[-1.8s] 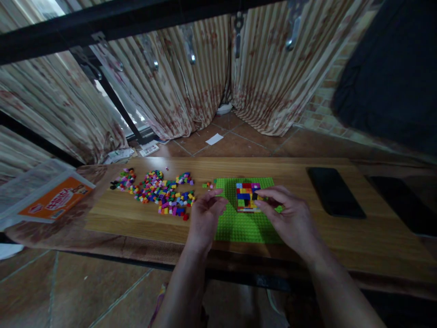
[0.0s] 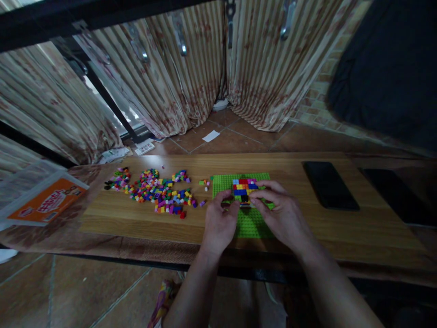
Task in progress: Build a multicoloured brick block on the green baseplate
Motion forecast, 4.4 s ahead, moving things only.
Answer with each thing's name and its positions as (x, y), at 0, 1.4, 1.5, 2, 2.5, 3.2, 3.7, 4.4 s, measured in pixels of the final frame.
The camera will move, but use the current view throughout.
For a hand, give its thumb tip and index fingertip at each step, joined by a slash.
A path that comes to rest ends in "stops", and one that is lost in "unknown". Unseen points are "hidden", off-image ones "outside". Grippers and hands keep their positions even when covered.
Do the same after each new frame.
small lilac brick: (203, 202) (203, 202) (203, 202) (203, 202) (203, 202) (202, 206) (215, 206) (243, 205)
left hand: (238, 200)/(236, 192) (234, 202)/(233, 195) (229, 202)/(228, 195) (199, 202)/(203, 195) (177, 201)/(183, 190) (201, 207)/(205, 205) (210, 201)/(214, 202) (246, 207)/(242, 196)
right hand: (253, 198)/(248, 199) (253, 198)/(247, 199) (257, 196)/(251, 196) (249, 199)/(251, 183) (249, 198)/(251, 184) (251, 198)/(250, 185) (267, 186)/(261, 184) (247, 206)/(239, 205)

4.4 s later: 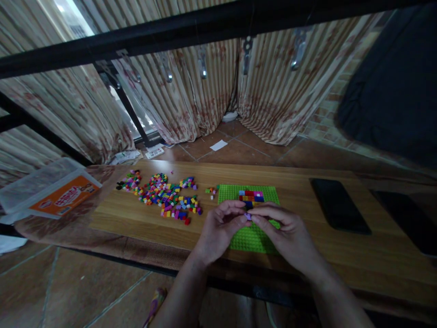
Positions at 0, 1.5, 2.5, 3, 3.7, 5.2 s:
small lilac brick: (249, 217) (258, 212) (259, 212) (254, 211) hidden (253, 213)
left hand: (252, 219)/(248, 208) (234, 211)/(233, 206) (238, 213)/(242, 208) (244, 220)/(253, 208) (253, 227)/(257, 213) (192, 192)/(194, 186)
right hand: (253, 218)/(245, 216) (259, 214)/(257, 209) (265, 214)/(262, 215) (260, 213)/(257, 215) (261, 215)/(258, 216) (271, 216)/(257, 193)

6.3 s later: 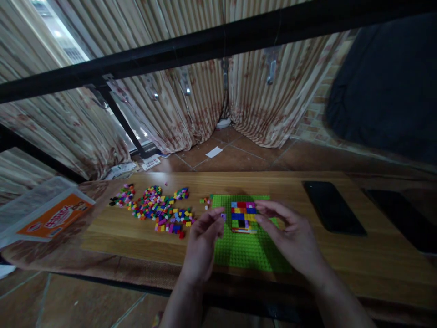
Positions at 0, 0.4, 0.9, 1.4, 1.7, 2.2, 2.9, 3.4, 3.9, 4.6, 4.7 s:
small lilac brick: (223, 216) (239, 224) (263, 212) (251, 223) (250, 224) stops
left hand: (224, 216)/(224, 209) (240, 226)/(241, 217) (223, 217)/(220, 212) (232, 224)/(233, 219) (233, 224)/(234, 219) (233, 225)/(235, 220) (233, 225)/(235, 221) (233, 226)/(234, 221) (227, 223)/(230, 218) (184, 227)/(190, 222) (186, 228)/(192, 221)
right hand: (258, 217)/(254, 205) (242, 231)/(237, 222) (261, 217)/(258, 213) (251, 227)/(246, 223) (251, 229)/(245, 223) (251, 228)/(250, 227) (258, 214)/(266, 202) (248, 217)/(254, 205) (248, 217)/(251, 207) (261, 208)/(262, 206) (265, 206)/(265, 205)

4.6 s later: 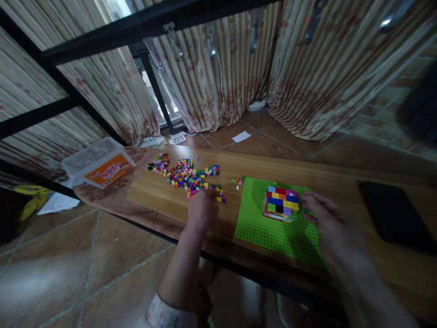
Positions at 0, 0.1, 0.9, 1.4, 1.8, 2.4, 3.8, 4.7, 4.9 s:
small red brick: (211, 206) (211, 206) (211, 206) (211, 206) (211, 206) (279, 214) hidden hidden hidden
left hand: (212, 200)/(218, 197) (214, 200)/(220, 196) (192, 194)/(196, 192) (200, 205)/(204, 202) (207, 210)/(213, 210) (281, 222)/(283, 217) (272, 208)/(276, 203) (265, 204)/(265, 198) (265, 207)/(265, 199)
right hand: (304, 196)/(302, 194) (309, 194)/(306, 194) (311, 196)/(309, 198) (305, 200)/(306, 201) (302, 200)/(302, 200) (298, 203)/(293, 204) (293, 211)/(292, 207) (291, 208)/(294, 203) (290, 207)/(293, 203)

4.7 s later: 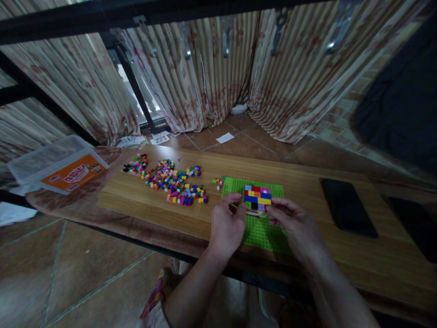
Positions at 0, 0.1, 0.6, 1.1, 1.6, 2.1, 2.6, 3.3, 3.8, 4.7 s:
left hand: (243, 204)/(244, 197) (244, 206)/(244, 199) (238, 207)/(242, 198) (251, 217)/(251, 194) (249, 218)/(252, 195) (237, 211)/(244, 195) (182, 195)/(186, 193) (184, 196)/(188, 195) (185, 191)/(187, 192) (185, 191)/(189, 193)
right hand: (266, 206)/(269, 201) (265, 205)/(269, 201) (281, 197)/(279, 199) (270, 199)/(269, 196) (270, 203)/(270, 200) (273, 201)/(272, 204) (274, 199)/(274, 201) (276, 198)/(276, 198) (280, 194)/(277, 198) (288, 193)/(283, 196)

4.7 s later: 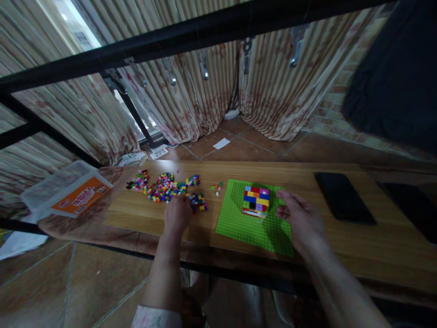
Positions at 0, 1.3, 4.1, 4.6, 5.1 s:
left hand: (187, 200)/(191, 202) (190, 206)/(193, 204) (184, 205)/(189, 202) (173, 209)/(180, 202) (191, 217)/(198, 210)

